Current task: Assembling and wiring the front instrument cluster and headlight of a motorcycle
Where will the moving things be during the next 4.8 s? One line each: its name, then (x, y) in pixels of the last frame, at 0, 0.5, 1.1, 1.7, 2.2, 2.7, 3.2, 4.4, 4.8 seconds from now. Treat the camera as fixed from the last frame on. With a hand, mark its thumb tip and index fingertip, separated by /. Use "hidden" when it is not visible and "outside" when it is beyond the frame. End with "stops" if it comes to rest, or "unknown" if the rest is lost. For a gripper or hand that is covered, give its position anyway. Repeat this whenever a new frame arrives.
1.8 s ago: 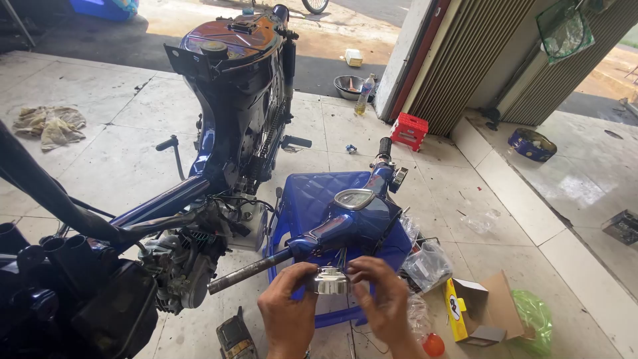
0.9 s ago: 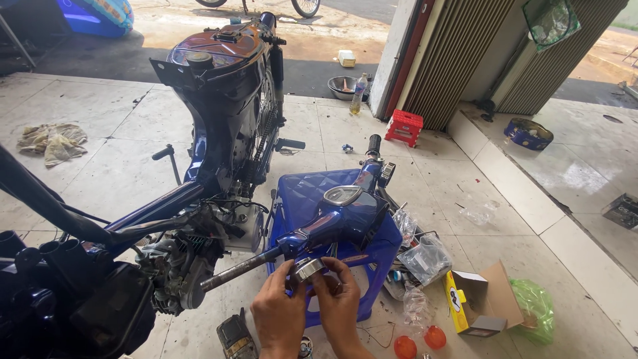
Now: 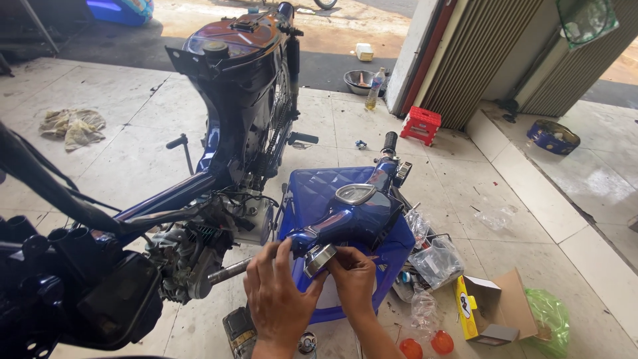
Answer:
round chrome turn signal housing: (319, 260) (322, 255) (314, 254) (311, 250) (313, 250) (313, 255) (317, 254) (318, 257) (312, 257)
left hand: (321, 273)/(286, 242) (322, 268)/(292, 227) (297, 263)/(306, 227) (306, 252)/(310, 222) (319, 261)/(311, 222) (312, 266)/(316, 235) (317, 261)/(323, 236) (308, 273)/(324, 241) (305, 273)/(319, 239)
right hand: (326, 258)/(327, 250) (330, 256)/(334, 254) (321, 257)/(326, 248) (328, 246)/(329, 240) (328, 247)/(329, 243) (328, 248)/(329, 246) (334, 289)/(332, 281) (337, 311)/(338, 307) (322, 254)/(323, 247)

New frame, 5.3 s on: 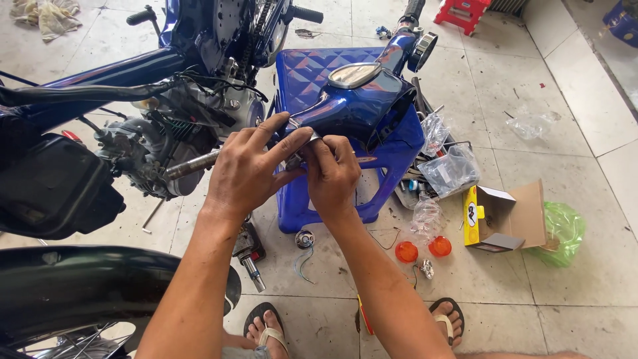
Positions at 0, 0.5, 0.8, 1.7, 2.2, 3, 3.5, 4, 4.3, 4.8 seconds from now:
long yellow and red screwdriver: (365, 315) (365, 315) (365, 315) (365, 315) (365, 315) (365, 315) (365, 315) (360, 294) (361, 267) (362, 285)
left hand: (304, 164)/(308, 129) (304, 164)/(310, 128) (302, 165)/(310, 130) (301, 164)/(309, 130) (303, 164)/(311, 130) (302, 165)/(311, 130) (304, 163)/(309, 130) (300, 161)/(308, 122) (304, 155)/(301, 123) (294, 151)/(293, 124)
right hand: (305, 145)/(307, 144) (303, 143)/(307, 142) (306, 143)/(310, 142) (305, 141)/(306, 141) (301, 142)/(306, 142) (305, 141)/(308, 141) (349, 194)/(352, 192) (354, 299)/(361, 289) (354, 272)/(360, 255) (357, 305)/(363, 270)

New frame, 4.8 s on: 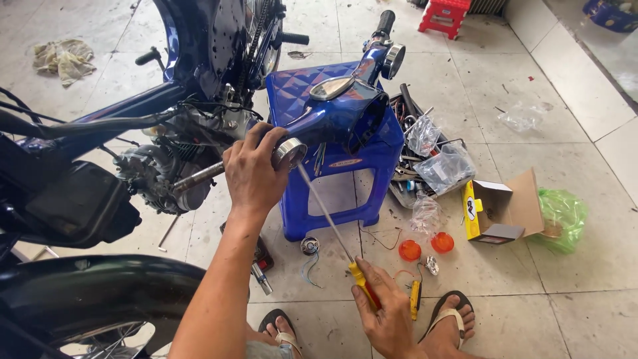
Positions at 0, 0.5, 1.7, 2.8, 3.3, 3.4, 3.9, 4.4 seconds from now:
long yellow and red screwdriver: (356, 271) (352, 265) (366, 253) (365, 249) (373, 253) (372, 255) stops
left hand: (288, 158)/(284, 134) (284, 157)/(283, 134) (281, 159)/(282, 136) (274, 158)/(281, 135) (283, 155)/(283, 133) stops
right hand: (355, 293)/(358, 260) (350, 281)/(351, 251) (367, 269)/(366, 241) (373, 276)/(372, 248) (387, 268)/(393, 247) (398, 262)/(384, 255) (394, 276)/(383, 262) (392, 275)/(373, 265)

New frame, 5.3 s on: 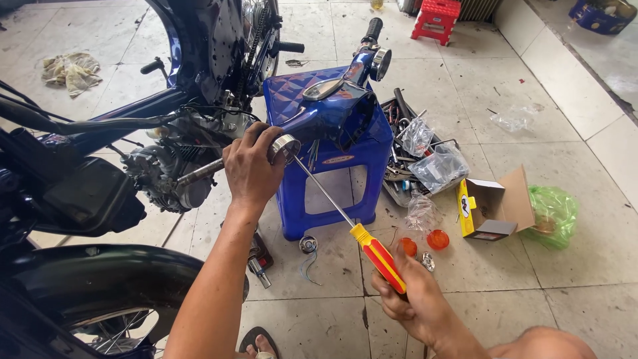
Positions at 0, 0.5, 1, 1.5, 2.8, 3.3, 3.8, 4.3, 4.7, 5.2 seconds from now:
long yellow and red screwdriver: (362, 236) (363, 238) (362, 237) (356, 230) (353, 313) (355, 313) (347, 313) (319, 282) (308, 279) (291, 272)
left hand: (279, 154)/(280, 132) (279, 154)/(280, 133) (276, 155)/(281, 132) (276, 155)/(279, 134) (256, 170)/(266, 159) (298, 226)/(309, 214) (297, 221)/(302, 210) (313, 208)/(314, 201) (341, 215)/(348, 198) (354, 224)/(367, 211)
right hand: (393, 252)/(368, 247) (382, 258)/(377, 255) (376, 257)/(376, 235) (363, 250)/(360, 225) (349, 294)/(344, 283) (345, 280)/(343, 277) (326, 294)/(324, 292) (309, 259)/(307, 253) (352, 217)/(352, 211) (371, 215)/(376, 193)

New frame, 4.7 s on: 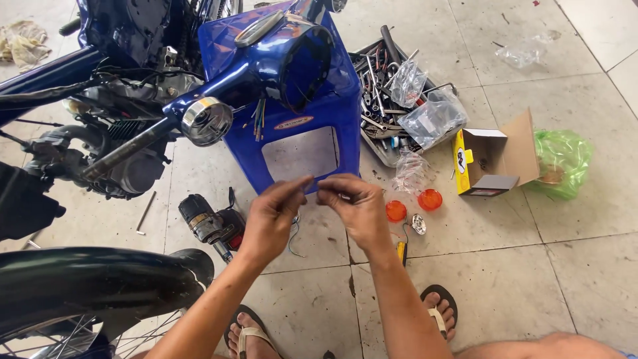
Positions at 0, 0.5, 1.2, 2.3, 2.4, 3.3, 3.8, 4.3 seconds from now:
long yellow and red screwdriver: (259, 276) (225, 280) (298, 270) (307, 233) stops
left hand: (300, 194)/(307, 174) (314, 206)/(328, 189) (232, 163)/(221, 146) (224, 154)/(212, 137) (223, 153)/(211, 144) (225, 141)/(189, 130) (222, 140)/(188, 130) (211, 148)/(184, 86)
right hand: (315, 196)/(314, 188) (335, 193)/(341, 164) (283, 282)/(279, 241) (305, 249)/(303, 209) (305, 248)/(304, 206) (316, 248)/(301, 214) (343, 258)/(328, 233) (326, 263)/(323, 226)

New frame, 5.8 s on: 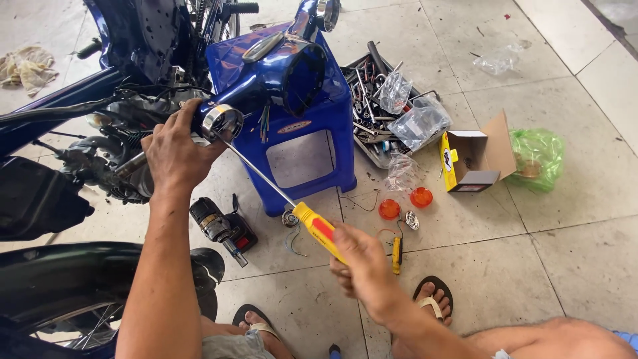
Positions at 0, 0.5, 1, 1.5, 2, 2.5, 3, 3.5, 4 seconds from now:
long yellow and red screwdriver: (306, 215) (315, 211) (309, 213) (312, 208) (314, 207) (315, 206) (311, 207) (311, 201) (306, 204)
right hand: (339, 231)/(328, 223) (348, 217)/(337, 229) (344, 224)/(327, 227) (348, 218)/(326, 222) (348, 216)/(332, 221) (356, 209)/(334, 215) (326, 227)/(324, 200) (324, 213)/(299, 188) (308, 219)/(307, 188)

